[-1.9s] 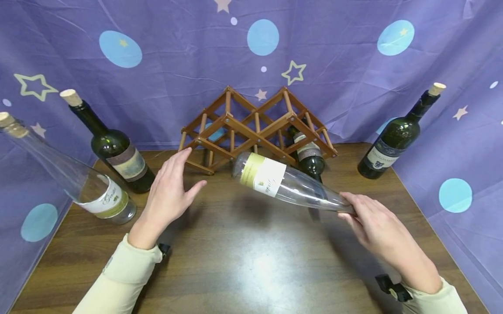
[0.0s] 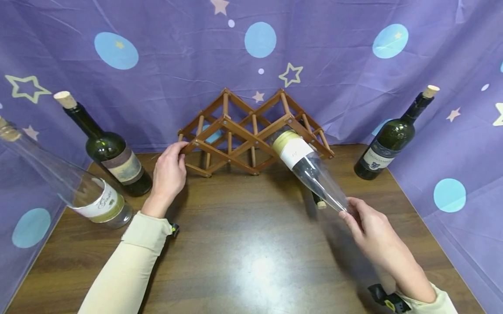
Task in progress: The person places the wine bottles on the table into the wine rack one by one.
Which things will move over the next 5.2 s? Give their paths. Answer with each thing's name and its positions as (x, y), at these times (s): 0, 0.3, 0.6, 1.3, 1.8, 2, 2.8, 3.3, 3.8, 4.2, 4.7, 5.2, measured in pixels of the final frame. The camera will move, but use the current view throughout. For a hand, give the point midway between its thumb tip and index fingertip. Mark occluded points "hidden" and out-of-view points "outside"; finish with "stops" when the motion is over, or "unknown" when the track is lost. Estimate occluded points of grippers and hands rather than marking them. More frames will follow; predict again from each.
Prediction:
clear wine bottle with white and gold label: (307, 166) (303, 166) (298, 165) (290, 158) (285, 147) stops
right hand: (337, 206) (327, 207) (314, 207) (296, 191) (291, 180) (290, 176) (287, 168) (291, 167) (303, 164) (321, 158) (347, 152) (375, 150)

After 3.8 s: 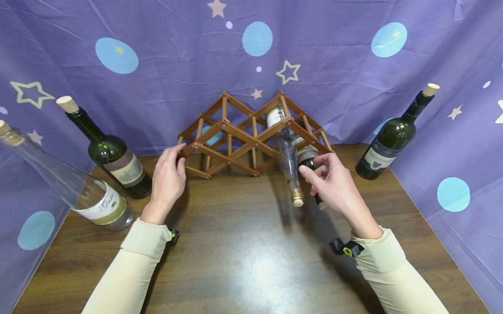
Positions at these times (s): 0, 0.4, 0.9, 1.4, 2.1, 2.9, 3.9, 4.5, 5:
dark green wine bottle with blue and white label: (393, 138) (393, 138) (393, 138) (393, 138) (393, 137) (393, 137) (379, 127) (357, 129) (335, 135)
left hand: (178, 151) (178, 150) (179, 153) (189, 164) (203, 185) (209, 194) (204, 186) (202, 179) (203, 174)
right hand: (302, 164) (321, 159) (347, 152) (375, 149) (379, 152) (376, 153) (368, 144) (362, 139) (352, 139)

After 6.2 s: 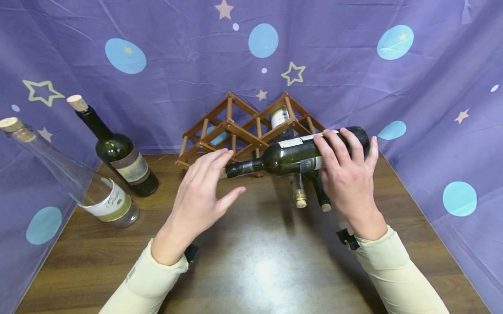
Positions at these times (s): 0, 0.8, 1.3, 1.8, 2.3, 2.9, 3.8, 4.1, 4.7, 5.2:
dark green wine bottle with blue and white label: (297, 155) (283, 162) (280, 165) (275, 166) (269, 163) (256, 166) (237, 187) (239, 194) (241, 193) (243, 192)
left hand: (233, 171) (239, 173) (237, 177) (231, 180) (224, 184) (212, 192) (202, 219) (207, 228) (216, 227) (222, 228)
right hand: (316, 149) (297, 153) (294, 156) (297, 157) (325, 141) (330, 149) (327, 152) stops

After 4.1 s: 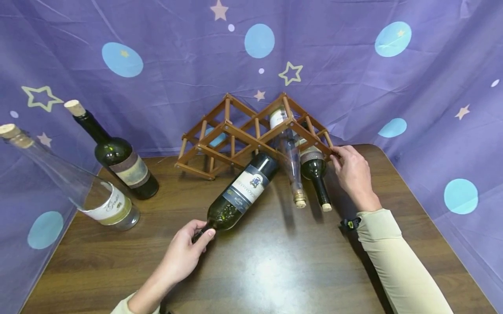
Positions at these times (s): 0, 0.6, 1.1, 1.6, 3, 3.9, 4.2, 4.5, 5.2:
dark green wine bottle with blue and white label: (238, 195) (240, 195) (243, 193) (249, 193) (257, 183) (256, 165) (256, 161) stops
left hand: (207, 230) (216, 229) (222, 229) (237, 231) (255, 220) (257, 196) (258, 191) (259, 188) (254, 189)

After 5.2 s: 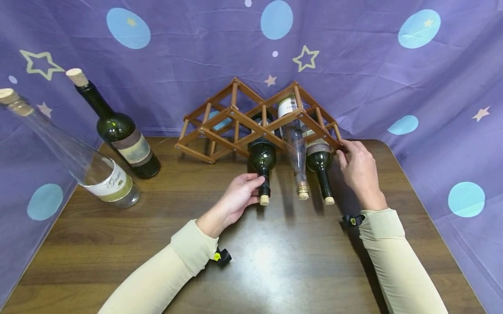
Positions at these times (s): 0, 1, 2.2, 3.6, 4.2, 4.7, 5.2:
clear wine bottle with white and gold label: (80, 161) (80, 161) (80, 161) (80, 161) (82, 162) (92, 156) (113, 140)
left hand: (258, 178) (227, 168) (165, 163) (81, 162) (88, 164) (102, 158) (130, 147)
right hand: (334, 146) (332, 143) (332, 155) (334, 156) (336, 156) (333, 154) (325, 151)

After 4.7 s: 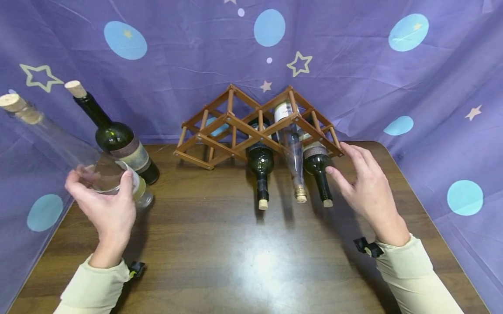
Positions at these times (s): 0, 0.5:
clear wine bottle with white and gold label: (90, 165) (112, 149)
left hand: (101, 166) (128, 155)

